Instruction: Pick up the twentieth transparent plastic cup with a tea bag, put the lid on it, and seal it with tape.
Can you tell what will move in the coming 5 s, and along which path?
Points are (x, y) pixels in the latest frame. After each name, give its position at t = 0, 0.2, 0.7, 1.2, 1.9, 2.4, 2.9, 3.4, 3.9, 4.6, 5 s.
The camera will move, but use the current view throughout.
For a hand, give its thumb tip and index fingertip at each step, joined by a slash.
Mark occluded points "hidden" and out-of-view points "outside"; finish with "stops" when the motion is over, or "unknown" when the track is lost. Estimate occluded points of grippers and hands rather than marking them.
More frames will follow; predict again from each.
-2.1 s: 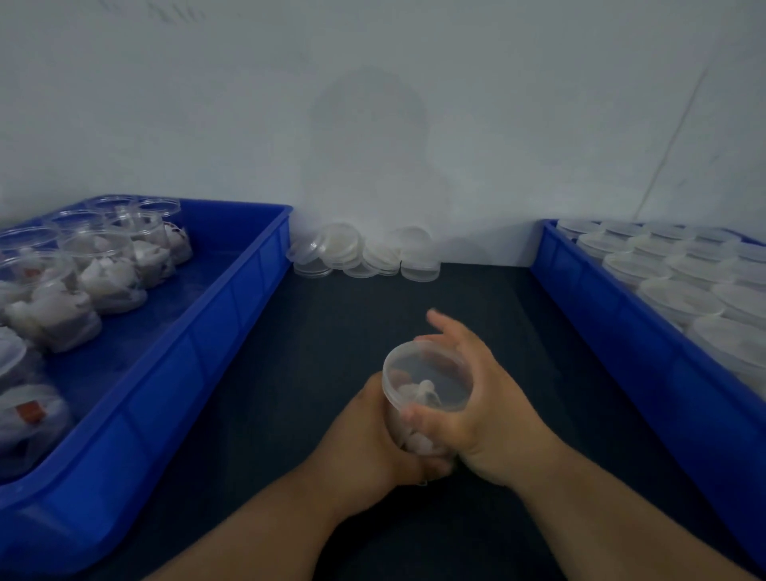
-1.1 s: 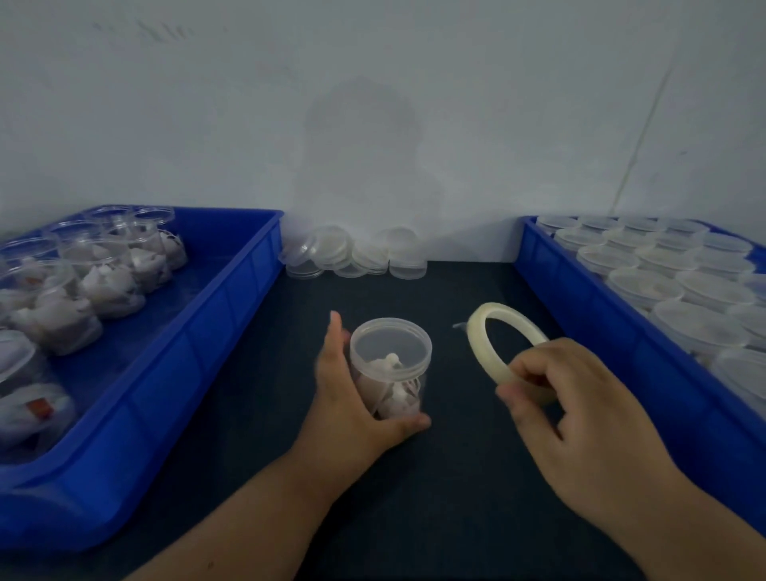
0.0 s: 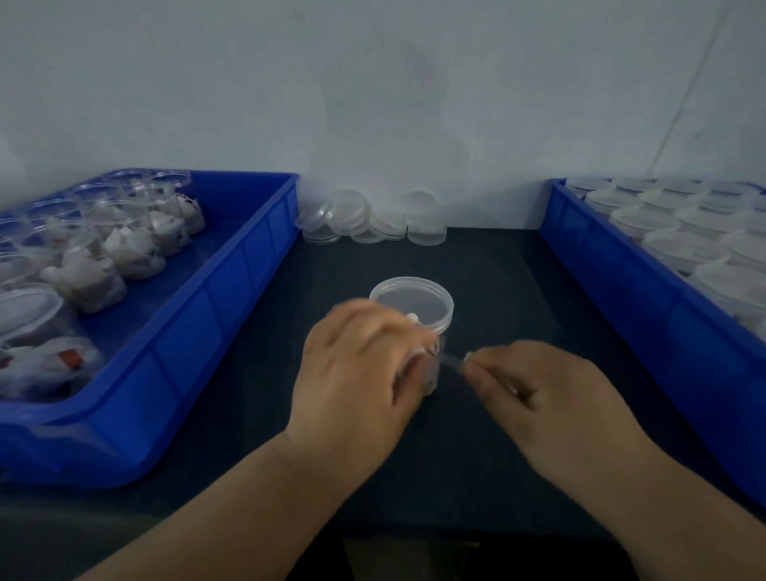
clear lidded plastic cup with tea bags: (413, 329) (408, 335) (417, 332) (422, 341) (414, 366) (400, 383) (411, 397) (415, 400) (414, 404) (437, 392) (409, 409)
roll of clear tape: (509, 381) (512, 354) (524, 307) (536, 316) (529, 328) (540, 324) (536, 325) (526, 339) (537, 327) (538, 326) (528, 346)
left hand: (425, 356)/(426, 328) (440, 388)/(376, 259) (447, 323)/(395, 237) (462, 333)/(398, 247) (488, 346)/(411, 271) (424, 312)/(391, 276) (412, 323)/(395, 282) (455, 340)/(458, 299) (425, 341)/(435, 329) (447, 359)/(458, 302) (436, 350)/(388, 276)
right hand: (470, 375)/(453, 358) (465, 343)/(489, 380) (477, 297)/(470, 323) (478, 301)/(479, 333) (453, 330)/(456, 335) (524, 309)/(496, 246) (485, 317)/(473, 236) (482, 336)/(470, 256) (523, 317)/(507, 237) (488, 320)/(488, 245) (515, 328)/(487, 252)

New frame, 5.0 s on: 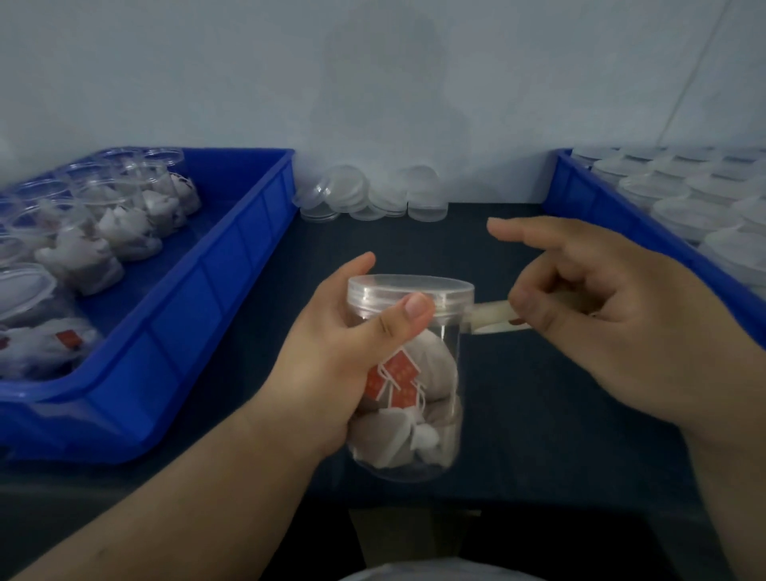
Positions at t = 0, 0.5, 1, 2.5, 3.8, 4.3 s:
clear lidded plastic cup with tea bags: (408, 376) (419, 382) (422, 367) (402, 375) (405, 377) (402, 369)
roll of clear tape: (533, 311) (534, 296) (533, 300) (508, 323) (511, 314) (519, 296)
left hand: (436, 316)/(387, 246) (423, 317)/(420, 275) (432, 294)/(447, 294) (444, 331)/(389, 263) (446, 342)/(371, 247) (438, 318)/(370, 243)
right hand: (518, 293)/(490, 214) (490, 290)/(477, 199) (484, 296)/(471, 238) (468, 327)/(448, 266) (457, 311)/(459, 260) (482, 292)/(466, 237)

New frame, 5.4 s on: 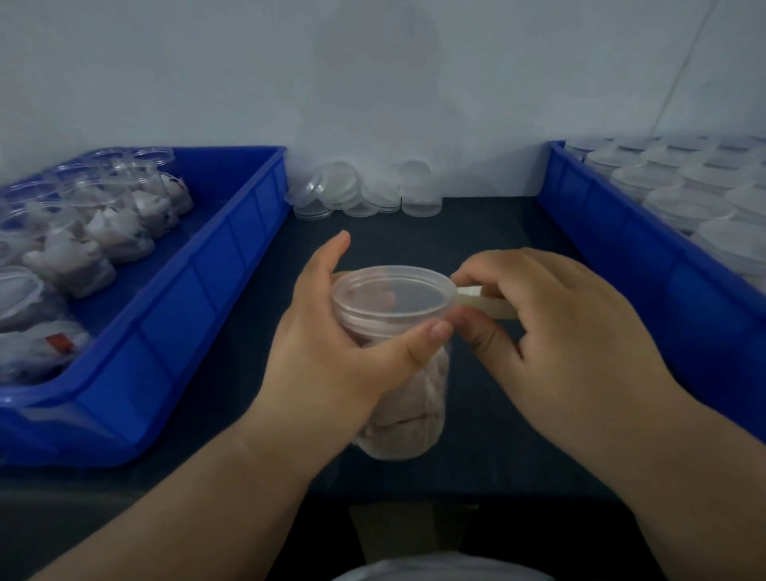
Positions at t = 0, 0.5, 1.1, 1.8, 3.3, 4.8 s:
clear lidded plastic cup with tea bags: (397, 362) (395, 381) (411, 378) (397, 378) (392, 380) (373, 347)
roll of clear tape: (499, 305) (511, 311) (521, 323) (502, 337) (484, 327) (485, 340)
left hand: (459, 341)/(352, 217) (429, 315)/(369, 234) (458, 365)/(391, 247) (460, 333)/(374, 231) (434, 329)/(374, 269) (433, 334)/(362, 215)
right hand: (442, 311)/(448, 290) (467, 304)/(454, 316) (467, 318)/(465, 323) (456, 320)/(450, 328) (441, 312)/(446, 323) (450, 344)/(438, 334)

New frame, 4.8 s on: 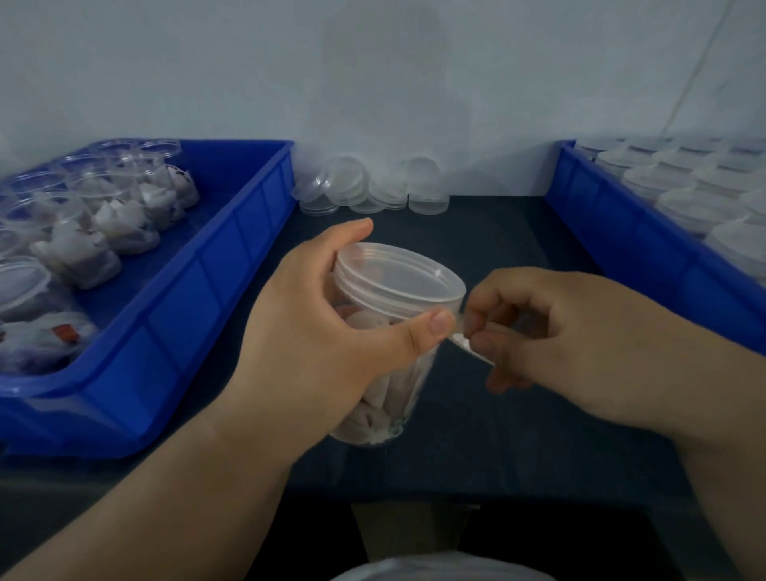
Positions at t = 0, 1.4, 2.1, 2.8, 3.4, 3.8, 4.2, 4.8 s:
clear lidded plastic cup with tea bags: (385, 344) (377, 344) (397, 364) (414, 349) (412, 375) (400, 372) (400, 381) (410, 348)
roll of clear tape: (498, 339) (504, 333) (521, 301) (514, 316) (520, 319) (500, 353) (515, 326) (529, 323)
left hand: (448, 332)/(374, 210) (426, 294)/(343, 207) (440, 305)/(373, 232) (482, 365)/(390, 229) (452, 335)/(390, 242) (466, 353)/(387, 226) (455, 340)/(395, 241) (478, 365)/(367, 202)
right hand: (462, 342)/(449, 332) (480, 335)/(426, 283) (478, 298)/(461, 301) (472, 303)/(449, 299) (492, 313)/(452, 262) (448, 325)/(454, 315) (484, 327)/(451, 315) (473, 327)/(458, 326)

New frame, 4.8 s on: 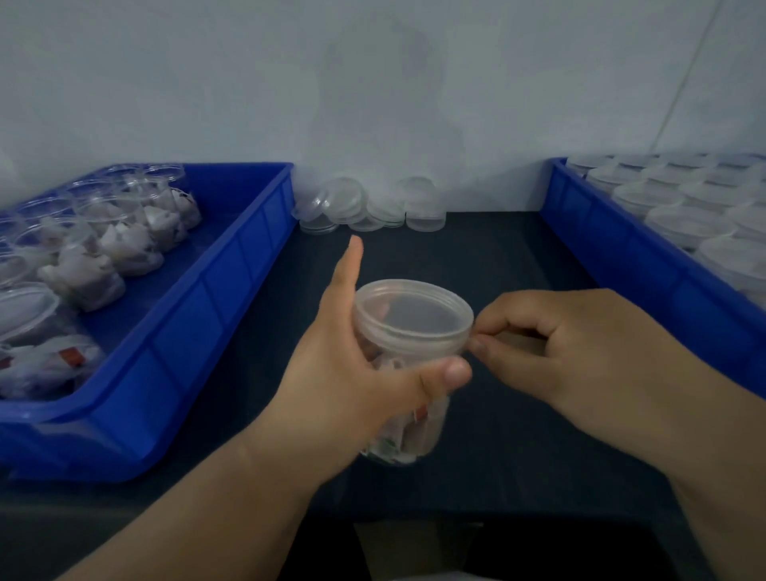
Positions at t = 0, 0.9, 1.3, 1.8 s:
clear lidded plastic cup with tea bags: (407, 370) (399, 391) (455, 385) (365, 348)
roll of clear tape: (521, 344) (506, 361) (500, 352) (494, 345)
left hand: (472, 387)/(364, 230) (459, 383)/(399, 286) (510, 456)/(452, 302) (357, 260)/(344, 250)
right hand: (467, 348)/(454, 347) (462, 348)/(449, 359) (509, 276)/(516, 311) (433, 374)/(449, 300)

